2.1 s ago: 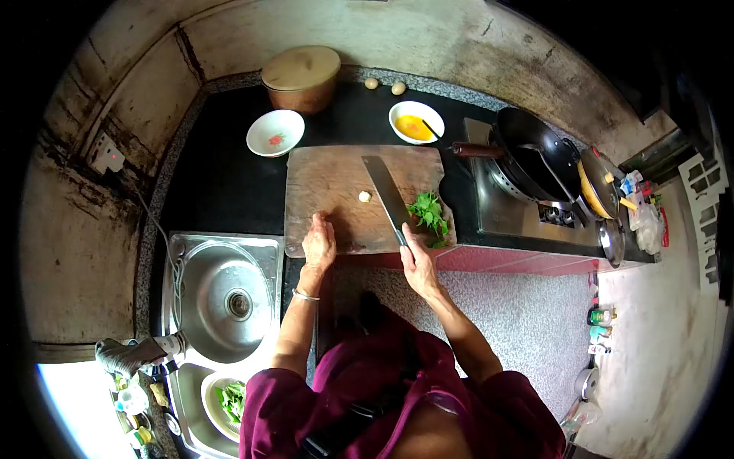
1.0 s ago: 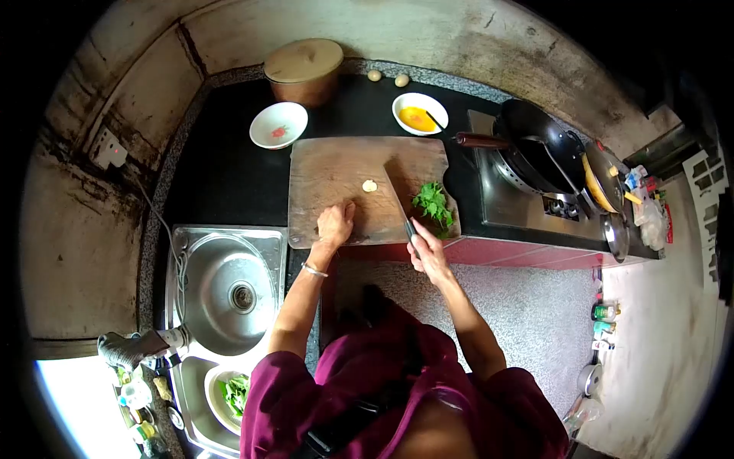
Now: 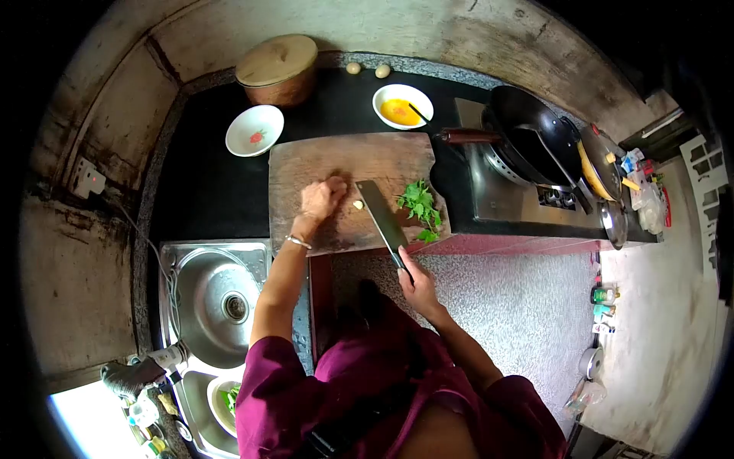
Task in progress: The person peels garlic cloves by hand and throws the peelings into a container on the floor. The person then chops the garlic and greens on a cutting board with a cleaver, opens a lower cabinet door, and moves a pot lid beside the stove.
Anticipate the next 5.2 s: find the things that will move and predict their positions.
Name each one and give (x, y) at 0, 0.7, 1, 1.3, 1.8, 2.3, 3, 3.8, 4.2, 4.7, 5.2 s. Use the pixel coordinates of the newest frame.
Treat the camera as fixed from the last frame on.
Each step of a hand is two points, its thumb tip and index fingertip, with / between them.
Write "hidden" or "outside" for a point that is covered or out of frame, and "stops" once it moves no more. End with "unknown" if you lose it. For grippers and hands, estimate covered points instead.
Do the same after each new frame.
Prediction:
cleaver with black handle: (382, 219) (373, 220) (379, 216) (376, 209) (365, 205) (362, 203) (387, 211) (384, 217) (387, 212) (380, 219) (396, 214)
pale garlic clove: (358, 204) hidden hidden hidden (348, 184) (343, 187) (337, 190) stops
small garlic clove: hidden hidden hidden hidden hidden hidden hidden hidden (365, 185) (356, 193) (393, 185)
left hand: (345, 192)/(344, 183) (326, 206)/(319, 205) (325, 217)/(320, 212) (325, 217)/(322, 213) (332, 215)/(329, 202) (349, 207)/(347, 184) (361, 198)/(361, 192) (330, 218)/(334, 206) (366, 210)/(373, 196) (350, 196)/(348, 188) (370, 205)/(368, 199)
right hand: (402, 269)/(406, 247) (397, 269)/(394, 245) (404, 264)/(402, 240) (397, 258)/(396, 235) (382, 239)/(380, 219) (386, 240)/(381, 221) (403, 260)/(404, 236) (402, 264)/(404, 241) (408, 249)/(403, 232) (406, 266)/(402, 243) (408, 255)/(409, 234)

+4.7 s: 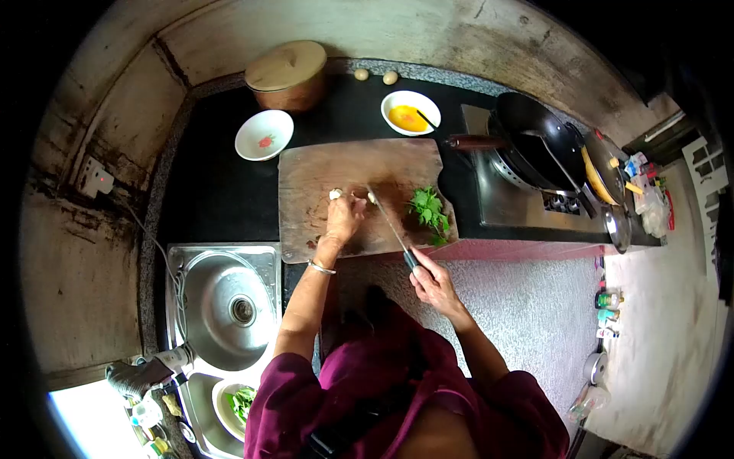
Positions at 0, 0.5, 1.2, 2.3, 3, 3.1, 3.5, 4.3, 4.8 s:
cleaver with black handle: (390, 224) (406, 219) (406, 210) (401, 214) (406, 223) (405, 219) (394, 222) (389, 189) (387, 185)
small garlic clove: (372, 197) (400, 190) (356, 186) stops
pale garlic clove: hidden hidden (378, 220) (378, 203) (390, 191) (388, 187) (374, 192) (357, 206) (359, 196)
left hand: (360, 201)/(358, 193) (379, 210)/(377, 204) (377, 221)/(374, 217) (350, 214)/(351, 205) (341, 224)/(339, 217) (353, 219)/(350, 211) (372, 196)/(368, 188) (347, 203)/(349, 200) (351, 192)/(353, 188)
right hand: (415, 270)/(412, 248) (417, 259)/(418, 238) (423, 245)/(420, 228) (417, 270)/(422, 247) (423, 264)/(420, 244) (428, 258)/(423, 240) (427, 263)/(415, 248) (389, 215)/(392, 204) (365, 191)/(362, 190)

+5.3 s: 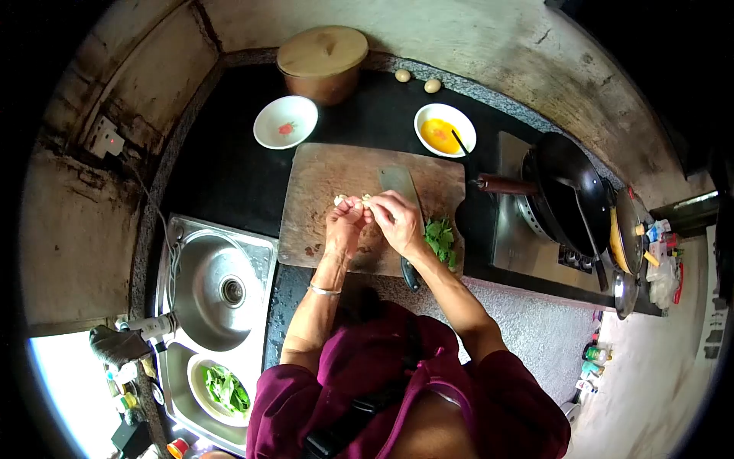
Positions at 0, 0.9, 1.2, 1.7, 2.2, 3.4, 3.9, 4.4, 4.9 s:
pale garlic clove: (367, 200) (349, 208) (344, 209) (346, 226) (356, 213) (352, 209) (350, 203) (349, 207) (343, 212)
left hand: (359, 201)/(361, 201) (338, 206)/(337, 203) (334, 208)/(329, 201) (333, 219)/(327, 214) (347, 211)/(352, 209) (347, 202)/(353, 207) (343, 201)/(345, 205) (339, 200)/(344, 208) (333, 209)/(333, 212)
right hand: (376, 205)/(374, 201) (354, 212)/(350, 209) (349, 220)/(347, 216) (349, 230)/(346, 223) (359, 209)/(358, 206) (361, 207)/(358, 203) (353, 207)/(351, 199) (363, 206)/(359, 199) (369, 202)/(366, 198)

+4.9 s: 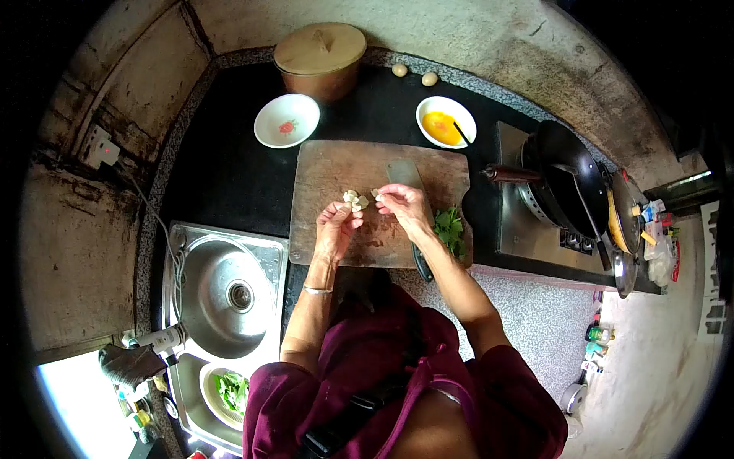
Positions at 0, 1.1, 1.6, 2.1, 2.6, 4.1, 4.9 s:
pale garlic clove: (357, 208) hidden (386, 212) stops
left hand: (346, 205)/(346, 209) (350, 200)/(354, 196) (359, 202)/(362, 197) (364, 199)/(368, 201) (370, 197)/(373, 199) (366, 188)/(368, 190) (374, 193)/(377, 195)

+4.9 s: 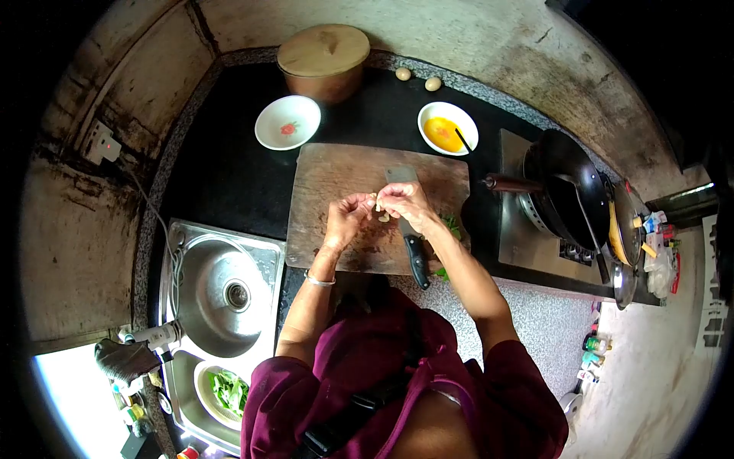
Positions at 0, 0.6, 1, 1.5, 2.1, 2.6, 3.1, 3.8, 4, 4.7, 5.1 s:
small garlic clove: (378, 204) (382, 191) (376, 190) (375, 193) (375, 196) (385, 196) (387, 204) (387, 201) (386, 198) (389, 200) (394, 201)
left hand: (372, 199)/(375, 201) (375, 201)/(374, 202) (374, 196)/(377, 199) (370, 196)/(374, 200) (376, 200)/(376, 207) (378, 204)/(377, 207) (382, 206)/(381, 201) (380, 197)/(384, 199) (374, 195)/(379, 196) (388, 203)/(387, 191) (387, 204)/(386, 202)
right hand: (379, 200)/(379, 203) (387, 191)/(387, 191) (380, 193)/(381, 191) (382, 196)/(382, 195) (381, 201)/(381, 199) (392, 200)/(393, 199) (389, 203)/(388, 204) (390, 201)/(390, 201) (395, 197)/(395, 197) (397, 198)/(397, 198) (400, 199)/(400, 201)

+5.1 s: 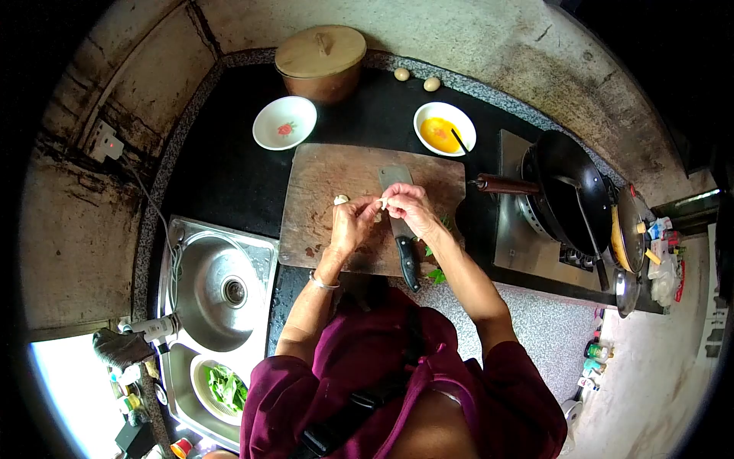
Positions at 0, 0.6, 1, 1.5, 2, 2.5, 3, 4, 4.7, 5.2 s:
left hand: (376, 204)/(376, 203) (374, 207)/(372, 202) (374, 212)/(373, 208) (351, 214)/(361, 220) (319, 227)/(327, 230) (325, 223)/(329, 227) (347, 212)/(351, 206) (343, 203)/(348, 207) (354, 206)/(357, 211) (356, 205)/(359, 210)
right hand: (389, 200)/(389, 201) (398, 196)/(397, 196) (394, 200)/(393, 201) (361, 231)/(365, 228) (363, 210)/(362, 204) (362, 207)/(360, 205) (363, 208)/(364, 210) (373, 202)/(373, 200) (363, 198)/(366, 200) (364, 203)/(367, 203)

